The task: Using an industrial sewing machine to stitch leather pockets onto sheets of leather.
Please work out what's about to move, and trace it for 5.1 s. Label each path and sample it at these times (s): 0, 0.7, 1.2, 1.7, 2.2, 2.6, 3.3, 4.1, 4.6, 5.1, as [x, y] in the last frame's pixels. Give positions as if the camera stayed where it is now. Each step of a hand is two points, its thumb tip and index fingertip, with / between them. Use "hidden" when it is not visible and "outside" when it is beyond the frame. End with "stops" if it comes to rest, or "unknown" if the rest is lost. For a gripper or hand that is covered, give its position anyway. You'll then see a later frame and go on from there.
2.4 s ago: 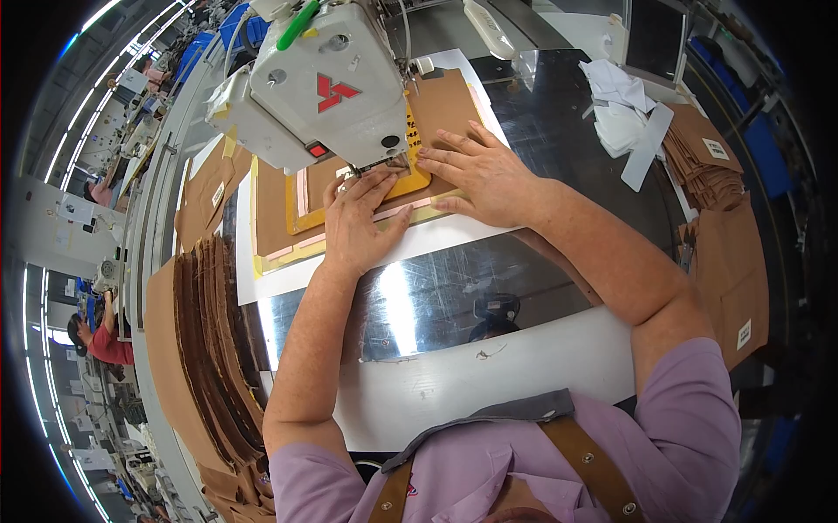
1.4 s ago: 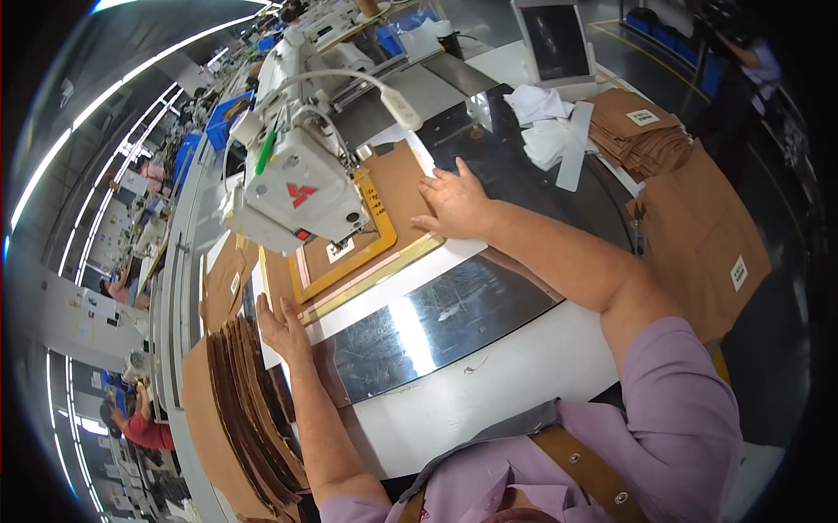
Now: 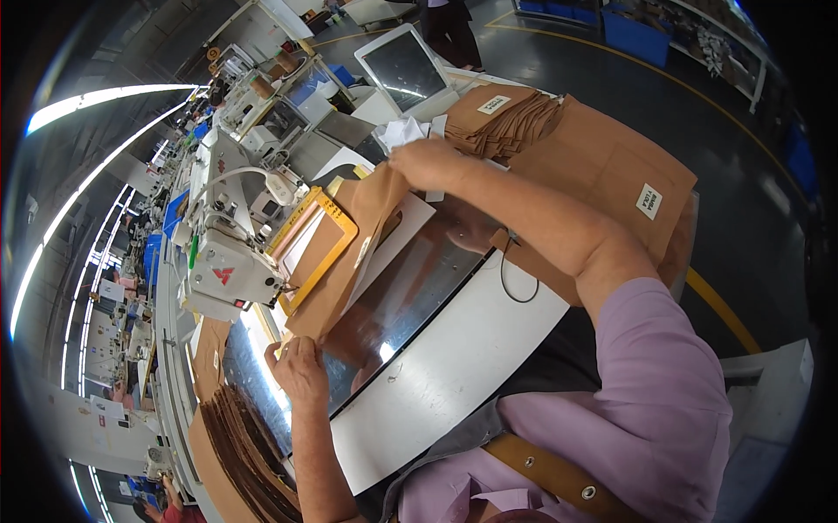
brown leather sheet with sewn labelled pocket: [343, 255] [603, 197] [586, 185] stops
long white strip: [431, 160] [431, 160] [431, 160] [435, 151] [423, 157] [342, 304] [330, 318] [334, 282] stops
left hand: [314, 335]/[309, 351] [499, 333]/[490, 291] [398, 373]/[386, 349] [390, 356]/[382, 340] [388, 356]/[377, 339] [338, 318]/[322, 292] [303, 328]/[301, 318] [342, 309]/[311, 297] [342, 304]/[311, 296] [302, 326]/[277, 324]
right hand: [390, 170]/[399, 169] [649, 111]/[663, 94] [516, 149]/[522, 140] [438, 192]/[445, 183] [415, 189]/[417, 187] [349, 306]/[342, 304] [358, 322]/[347, 294] [350, 294]/[351, 251] [352, 282]/[359, 245] [376, 240]/[384, 207]

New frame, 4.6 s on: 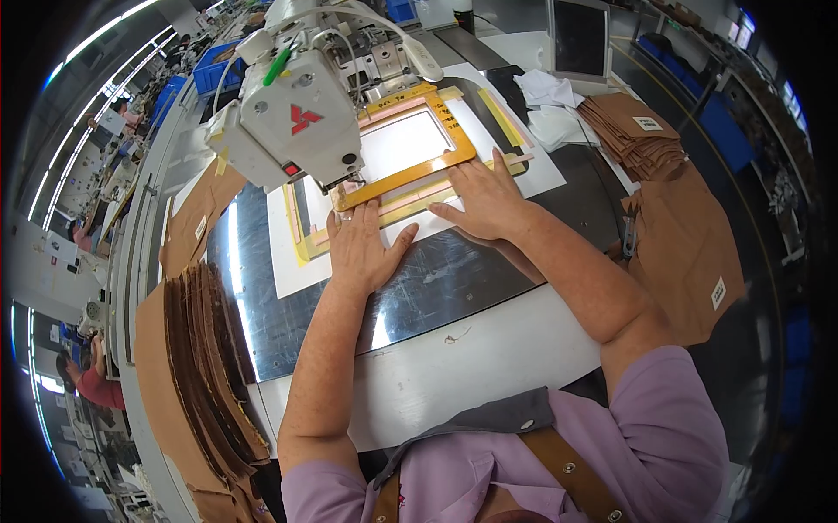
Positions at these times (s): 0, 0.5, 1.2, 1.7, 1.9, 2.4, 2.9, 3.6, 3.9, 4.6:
plain brown leather sheet: [158, 377] [158, 377] [154, 378] [196, 346] [374, 288] [436, 299] [445, 293] [424, 208] [412, 172] [413, 162]
left hand: [415, 226]/[371, 197] [352, 228]/[314, 211] [161, 339]/[158, 341] [278, 286]/[279, 281] [447, 346]/[447, 313] [336, 250]/[311, 235] [327, 248]/[319, 242] [318, 188]/[310, 190] [319, 178]/[311, 178] [330, 224]/[309, 205]
right hand: [437, 206]/[457, 170] [476, 175]/[497, 146] [486, 166]/[491, 138] [461, 181]/[457, 160] [483, 147]/[472, 156] [467, 200]/[475, 170] [464, 190]/[469, 181] [451, 113]/[459, 111] [440, 90]/[442, 88] [476, 138]/[479, 118]

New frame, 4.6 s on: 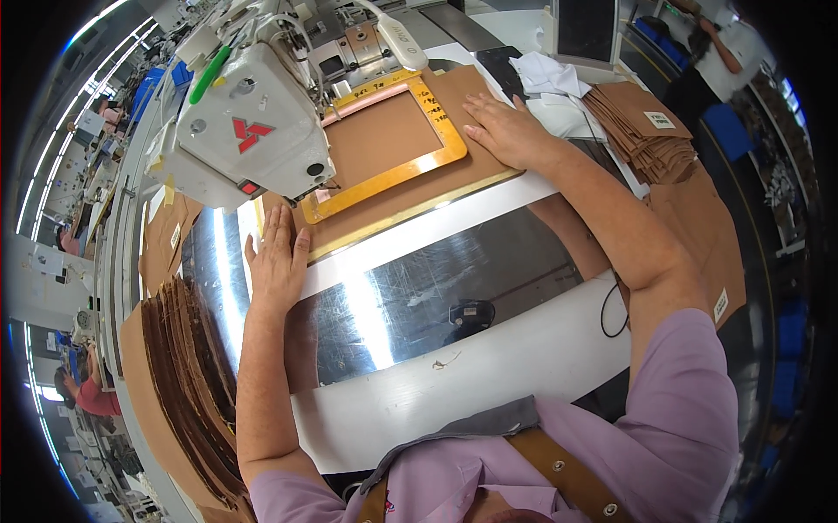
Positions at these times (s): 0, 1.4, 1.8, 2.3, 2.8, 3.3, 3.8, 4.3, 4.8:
plain brown leather sheet: [393, 163] [379, 156] stops
left hand: [305, 233]/[283, 210] [329, 273]/[291, 240] [323, 268]/[290, 240] [321, 271]/[294, 238] [320, 274]/[297, 242] [303, 268]/[291, 249] [279, 269]/[277, 265] [284, 270]/[279, 263] [333, 262]/[327, 253]
right hand: [465, 130]/[469, 105] [512, 184]/[510, 146] [511, 190]/[507, 147] [504, 198]/[500, 154] [505, 201]/[499, 157] [500, 200]/[495, 156] [558, 139]/[565, 121] [635, 137]/[640, 134] [640, 122]/[639, 114]

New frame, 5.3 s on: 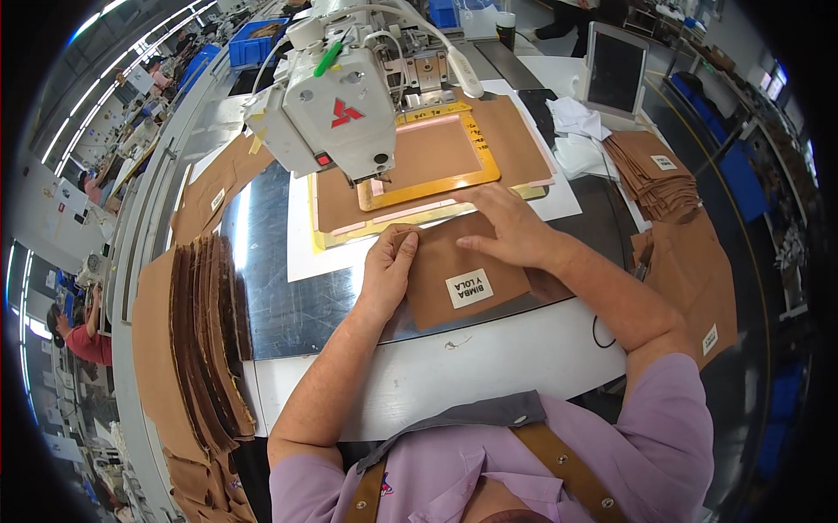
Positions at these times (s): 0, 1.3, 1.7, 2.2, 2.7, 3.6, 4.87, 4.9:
brown leather pocket with white label: [465, 268] [436, 183] [434, 185] [425, 161] [422, 162] [419, 161] [425, 173] [424, 172]
left hand: [416, 239]/[418, 228] [369, 167]/[368, 161] [370, 166]/[369, 159] [366, 150]/[369, 146] [358, 153]/[360, 147] [362, 162]/[367, 145] [379, 208]/[379, 197] [379, 211]/[378, 201]
right hand: [462, 232]/[462, 212] [453, 145]/[460, 145] [464, 149]/[466, 146] [449, 124]/[458, 127] [449, 123]/[457, 124] [433, 125]/[436, 120] [387, 172]/[383, 152] [388, 171]/[384, 151]

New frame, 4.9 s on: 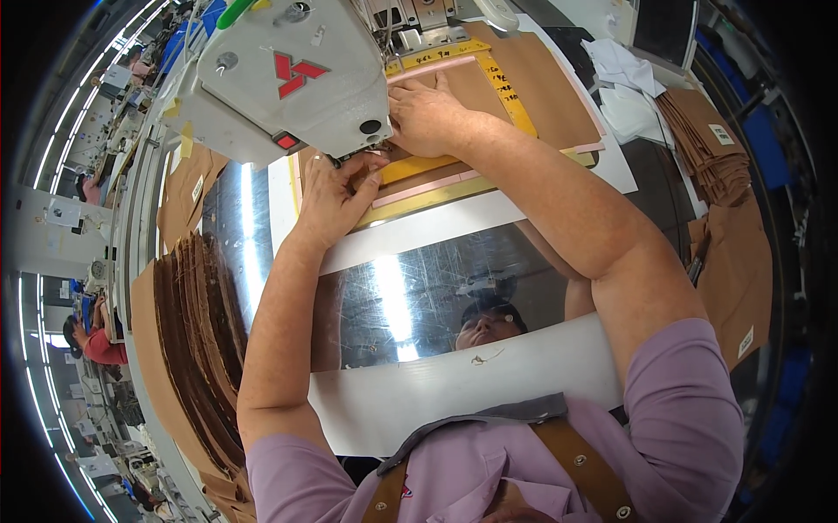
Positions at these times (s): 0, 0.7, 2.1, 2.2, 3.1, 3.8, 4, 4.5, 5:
plain brown leather sheet: [465, 105] [465, 105] [444, 125] [445, 125] [444, 135] [456, 178] [458, 184] [461, 201] [457, 184]
brown leather pocket with white label: [432, 124] [417, 114] [438, 105] [439, 104] [439, 121] [455, 152] [458, 161] [464, 181] [458, 179]
left hand: [378, 180]/[375, 166] [391, 181]/[380, 159] [446, 179]/[400, 150] [445, 177]/[400, 147] [447, 203]/[405, 168] [442, 259]/[404, 204] [450, 275]/[408, 218] [462, 299]/[415, 243] [437, 201]/[418, 163]
right hand: [385, 127]/[379, 102] [394, 146]/[385, 101] [402, 141]/[391, 95] [402, 140]/[390, 93] [401, 132]/[392, 105] [416, 157]/[402, 127] [416, 170]/[405, 138] [422, 199]/[413, 159] [453, 189]/[445, 148]

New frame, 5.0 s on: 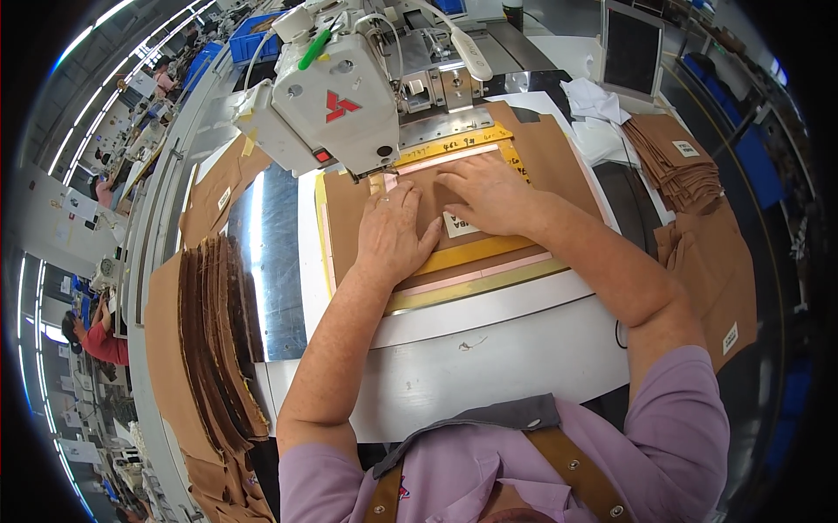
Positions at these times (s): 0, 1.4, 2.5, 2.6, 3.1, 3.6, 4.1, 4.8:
plain brown leather sheet: [452, 209] [431, 212] [389, 224] [385, 223] [381, 226] [376, 229] [374, 232] [374, 211]
brown leather pocket with white label: [452, 203] [427, 211] [376, 225] [371, 225] [361, 229] [358, 230] [358, 233] [359, 216]
left hand: [434, 220]/[420, 189] [416, 230]/[396, 194] [386, 229]/[352, 193] [385, 227]/[351, 194] [401, 225]/[398, 190] [403, 228]/[400, 186] [406, 227]/[401, 194] [399, 239]/[402, 210]
right hand: [448, 211]/[442, 178] [437, 216]/[447, 172] [416, 220]/[417, 186] [411, 221]/[412, 186] [413, 222]/[409, 187] [416, 259]/[423, 248] [426, 254]/[429, 251] [425, 242]/[423, 230]

